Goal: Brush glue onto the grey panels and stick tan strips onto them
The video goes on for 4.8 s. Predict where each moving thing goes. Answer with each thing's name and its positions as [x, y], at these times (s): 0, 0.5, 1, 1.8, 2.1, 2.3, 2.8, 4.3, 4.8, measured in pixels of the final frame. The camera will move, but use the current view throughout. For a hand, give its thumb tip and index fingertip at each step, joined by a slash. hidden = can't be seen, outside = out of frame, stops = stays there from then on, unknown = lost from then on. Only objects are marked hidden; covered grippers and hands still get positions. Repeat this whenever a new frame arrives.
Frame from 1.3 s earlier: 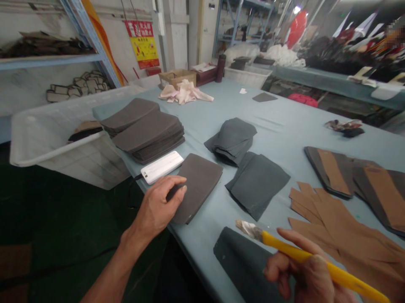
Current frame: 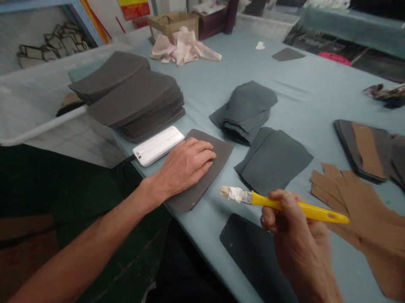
yellow-handled glue brush: [283, 205] [265, 206] [276, 199] [267, 199] [267, 196] [265, 198] [260, 200] [244, 240] [287, 246]
left hand: [211, 162]/[214, 159] [212, 161]/[215, 157] [208, 158]/[216, 157] [210, 159]/[215, 158] [210, 159]/[216, 158] [210, 159]/[216, 158] [210, 160]/[215, 158] [211, 160]/[216, 157] [219, 168]/[225, 165]
right hand: [282, 189]/[267, 197] [264, 189]/[255, 200] [275, 183]/[268, 192] [265, 183]/[259, 194] [262, 179]/[258, 191] [258, 180]/[255, 192] [249, 180]/[248, 194] [235, 217]/[229, 233] [304, 232]/[286, 236]

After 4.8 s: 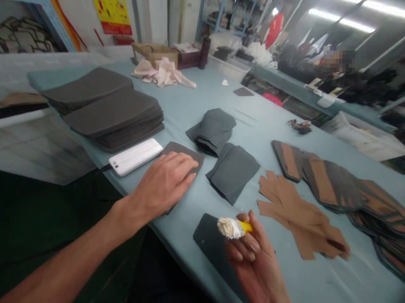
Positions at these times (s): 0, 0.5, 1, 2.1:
yellow-handled glue brush: [240, 227] [282, 253] [301, 260] [310, 282]
left hand: [194, 173]/[198, 171] [270, 262]/[271, 273] [267, 266]/[267, 274] [245, 288]/[246, 298]
right hand: [248, 213]/[241, 222] [299, 233]/[277, 241] [318, 239]/[294, 250] [325, 256]/[298, 272]

